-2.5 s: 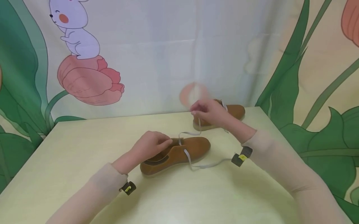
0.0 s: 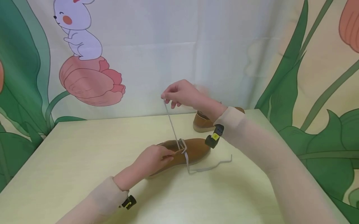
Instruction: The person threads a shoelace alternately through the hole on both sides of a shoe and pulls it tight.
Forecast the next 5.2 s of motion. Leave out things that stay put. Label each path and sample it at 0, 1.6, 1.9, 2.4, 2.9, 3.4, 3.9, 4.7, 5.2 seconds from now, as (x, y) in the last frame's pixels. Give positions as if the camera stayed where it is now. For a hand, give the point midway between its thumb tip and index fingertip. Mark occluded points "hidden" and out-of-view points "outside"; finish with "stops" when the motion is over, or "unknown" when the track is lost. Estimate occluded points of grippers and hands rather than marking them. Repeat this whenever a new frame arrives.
left hand: (170, 152) (167, 137) stops

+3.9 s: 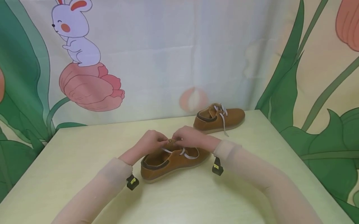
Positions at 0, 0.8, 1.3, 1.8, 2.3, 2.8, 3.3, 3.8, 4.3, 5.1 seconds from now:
white shoelace: (183, 152) (182, 145) (183, 146) (184, 147) (184, 147) (185, 152) (185, 152) (183, 149) (181, 145) (180, 150)
left hand: (166, 140) (166, 139) (167, 139) (168, 152) (170, 152) (169, 152) (169, 152) (168, 152) (168, 152) (155, 144)
right hand: (171, 141) (177, 113) (181, 116) (181, 131) (177, 137) (172, 145) (172, 146) (171, 151) (172, 133) (185, 175)

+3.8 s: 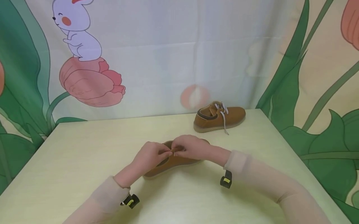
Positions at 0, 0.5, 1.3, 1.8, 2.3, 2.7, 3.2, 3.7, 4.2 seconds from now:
left hand: (168, 150) (168, 150) (155, 141) (152, 147) (150, 147) (156, 143) (166, 141) stops
right hand: (171, 149) (172, 130) (185, 173) (165, 137) (156, 136) (162, 114) (176, 123) (175, 137) (173, 137)

